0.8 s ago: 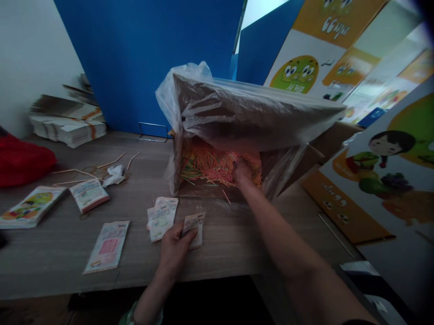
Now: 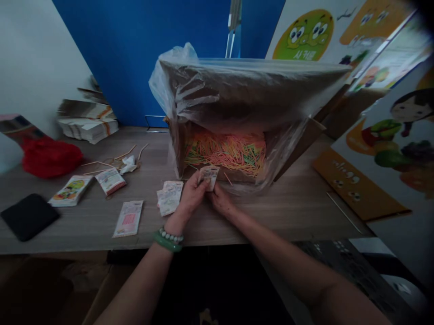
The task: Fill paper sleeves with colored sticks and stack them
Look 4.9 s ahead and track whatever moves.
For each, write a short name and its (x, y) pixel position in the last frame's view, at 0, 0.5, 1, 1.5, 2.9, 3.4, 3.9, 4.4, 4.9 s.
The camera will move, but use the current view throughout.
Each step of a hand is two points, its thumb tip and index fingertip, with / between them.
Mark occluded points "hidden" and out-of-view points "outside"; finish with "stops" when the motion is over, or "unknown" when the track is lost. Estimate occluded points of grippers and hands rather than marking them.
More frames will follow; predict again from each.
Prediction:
printed paper sleeve: (209, 177) (209, 183) (190, 193) (190, 208) (202, 206) (216, 158) (216, 161) (181, 220) (142, 218)
bunch of colored sticks: hidden hidden (211, 194) (210, 198) (205, 188) (218, 139) hidden hidden hidden
left hand: (211, 182)/(212, 173) (210, 189)/(213, 185) (195, 195)/(192, 188) (196, 200)/(195, 203) (210, 204)/(208, 201) (226, 147)/(223, 152) (220, 150)/(220, 150) (187, 206)/(190, 206) (140, 208)/(148, 210)
right hand: (204, 190)/(199, 181) (204, 197)/(197, 194) (207, 195)/(208, 188) (205, 194)/(207, 195) (207, 178)/(211, 181) (214, 137)/(215, 140) (222, 153)/(220, 158) (187, 207)/(191, 214) (169, 203)/(174, 204)

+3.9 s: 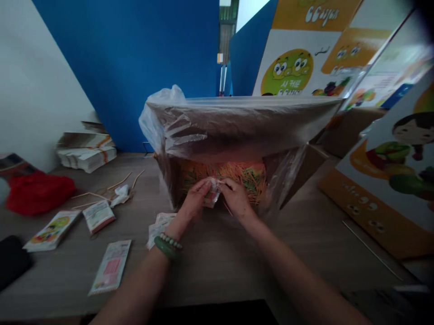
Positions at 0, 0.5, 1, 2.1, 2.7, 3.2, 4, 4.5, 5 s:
printed paper sleeve: (212, 192) (170, 272) (127, 264) (111, 266) stops
printed paper sleeve: hidden hidden (157, 239) (165, 225) (173, 232) (183, 236) (183, 242) (207, 252) (213, 260)
bunch of colored sticks: hidden hidden hidden hidden hidden hidden (216, 191) (206, 227) (214, 231)
left hand: (215, 182)/(216, 179) (176, 254)/(180, 253) (124, 252)/(134, 253) (164, 234)/(163, 234) (179, 230)/(178, 224) (187, 233)/(188, 229) (184, 241)/(187, 240) (202, 253)/(209, 255) (206, 261)/(213, 261)
right hand: (218, 183)/(216, 187) (177, 256)/(181, 263) (159, 242)/(165, 243) (175, 234)/(178, 227) (210, 203)/(205, 198) (211, 180)/(208, 178) (212, 192)/(211, 190) (205, 228)/(205, 228) (214, 228)/(216, 228)

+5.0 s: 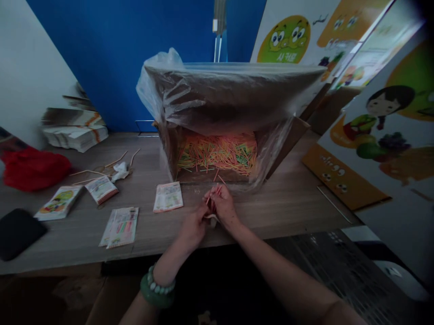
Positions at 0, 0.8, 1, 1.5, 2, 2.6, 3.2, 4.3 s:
printed paper sleeve: (211, 218) (205, 215) (209, 222) (215, 221) (195, 225) (192, 231) (203, 218) (197, 220)
bunch of colored sticks: (212, 196) (216, 203) (222, 205) (218, 199) (214, 204) (224, 203) (237, 202) (225, 206)
left hand: (205, 219)/(211, 218) (198, 219)/(206, 215) (204, 216)/(211, 214) (208, 219)/(213, 219) (200, 222)/(199, 216) (198, 227)/(197, 221) (207, 215)/(201, 207) (201, 214)/(202, 213)
right hand: (211, 194)/(213, 194) (214, 200)/(214, 197) (215, 198)/(214, 194) (221, 192)/(222, 194) (215, 206)/(212, 207) (224, 238)/(226, 240) (230, 202)/(227, 206) (217, 209)/(216, 208)

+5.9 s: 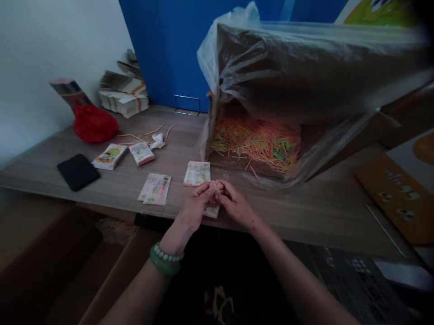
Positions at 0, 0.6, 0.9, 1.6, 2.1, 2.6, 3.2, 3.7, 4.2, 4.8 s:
printed paper sleeve: (212, 201) (195, 198) (187, 194) (148, 184) (161, 193) stops
printed paper sleeve: hidden hidden hidden (200, 173) (215, 180) (220, 187) (220, 187) (242, 179) (222, 187) (223, 187)
bunch of colored sticks: hidden hidden hidden hidden hidden hidden (273, 143) (258, 163) (241, 185) (245, 181)
left hand: (220, 189)/(222, 190) (193, 192)/(198, 190) (181, 190)/(185, 189) (171, 179)/(174, 174) (223, 177)/(220, 176) (224, 183)/(223, 186) (222, 184)/(219, 189) (243, 178)/(243, 174) (228, 186)/(222, 177) (232, 186)/(231, 185)
right hand: (218, 192)/(214, 183) (194, 198)/(192, 197) (191, 194)/(188, 199) (217, 178)/(212, 176) (244, 166)/(239, 168) (263, 145)/(264, 143) (272, 139)/(268, 141) (225, 185)/(218, 181) (237, 186)/(237, 186) (242, 181)/(240, 178)

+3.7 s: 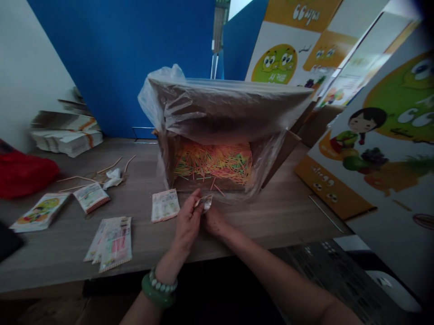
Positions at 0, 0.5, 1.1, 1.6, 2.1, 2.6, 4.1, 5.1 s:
printed paper sleeve: (205, 203) (186, 217) (188, 217) (192, 214) (191, 221) (190, 220) (194, 223) (153, 239)
bunch of colored sticks: (219, 182) (207, 209) (210, 203) (211, 206) (212, 211) (191, 210) (193, 204) hidden
left hand: (205, 202)/(205, 198) (192, 215)/(186, 206) (196, 214)/(196, 212) (198, 212)/(197, 207) (196, 219)/(193, 220) (196, 226)/(192, 230) (201, 211)/(203, 216) (150, 222)/(152, 234)
right hand: (193, 211)/(185, 210) (204, 210)/(204, 210) (207, 204)/(206, 201) (207, 206)/(208, 204) (208, 206)/(207, 209) (192, 193)/(193, 199) (190, 201)/(187, 206) (159, 246)/(160, 248)

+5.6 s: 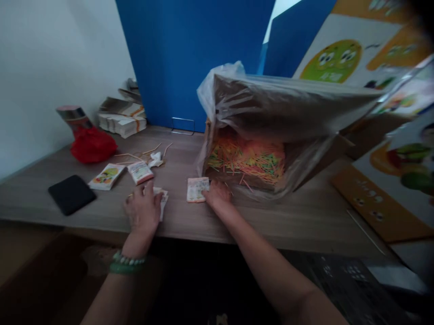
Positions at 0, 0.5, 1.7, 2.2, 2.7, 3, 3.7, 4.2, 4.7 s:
printed paper sleeve: (197, 190) (202, 189) (208, 187) (202, 187) (214, 199) (241, 199) (244, 194) (226, 186) (231, 207)
left hand: (161, 192)/(156, 184) (197, 196)/(197, 192) (209, 186)/(206, 185) (202, 186)/(201, 185) (219, 196)/(215, 193) (236, 200)/(238, 199) (241, 194)/(245, 195) (229, 187)/(227, 183) (237, 205)/(235, 203)
right hand: (206, 190)/(212, 186) (212, 187)/(215, 185) (223, 186)/(222, 190) (255, 169)/(252, 168) unknown

